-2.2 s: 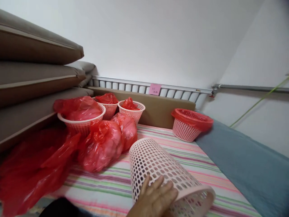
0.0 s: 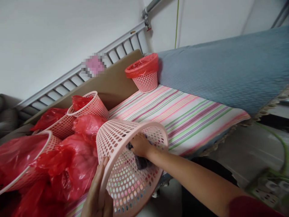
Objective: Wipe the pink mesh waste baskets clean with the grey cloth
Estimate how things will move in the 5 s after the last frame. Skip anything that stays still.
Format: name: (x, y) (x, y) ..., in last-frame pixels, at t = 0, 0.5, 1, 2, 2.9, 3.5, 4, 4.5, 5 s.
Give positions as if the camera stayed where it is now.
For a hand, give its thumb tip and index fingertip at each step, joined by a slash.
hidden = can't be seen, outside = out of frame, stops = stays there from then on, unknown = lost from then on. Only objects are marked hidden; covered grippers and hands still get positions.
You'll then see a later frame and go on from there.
pink mesh waste basket: hidden hidden hidden (134, 156) (135, 149) (132, 159) (129, 156) (131, 159) (131, 156)
dark grey cloth: (140, 159) (134, 164) (123, 180) (128, 165) (121, 161) (127, 148) (134, 148) (140, 147) (126, 186)
right hand: (132, 149)/(128, 139) (132, 161)/(130, 156) (126, 178)/(123, 173) (132, 168)/(130, 165) (125, 168)/(121, 160) (130, 156)/(126, 144) unknown

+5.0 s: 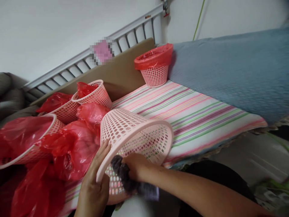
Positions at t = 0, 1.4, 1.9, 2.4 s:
pink mesh waste basket: (134, 148) (126, 157) (124, 153) (121, 150)
dark grey cloth: (125, 175) (129, 153) (119, 167) (131, 154)
left hand: (103, 171)/(109, 147) (98, 185)/(94, 160) unknown
right hand: (130, 173)/(125, 168) (133, 159)/(130, 156) (125, 172)/(120, 166) (142, 172)/(130, 157)

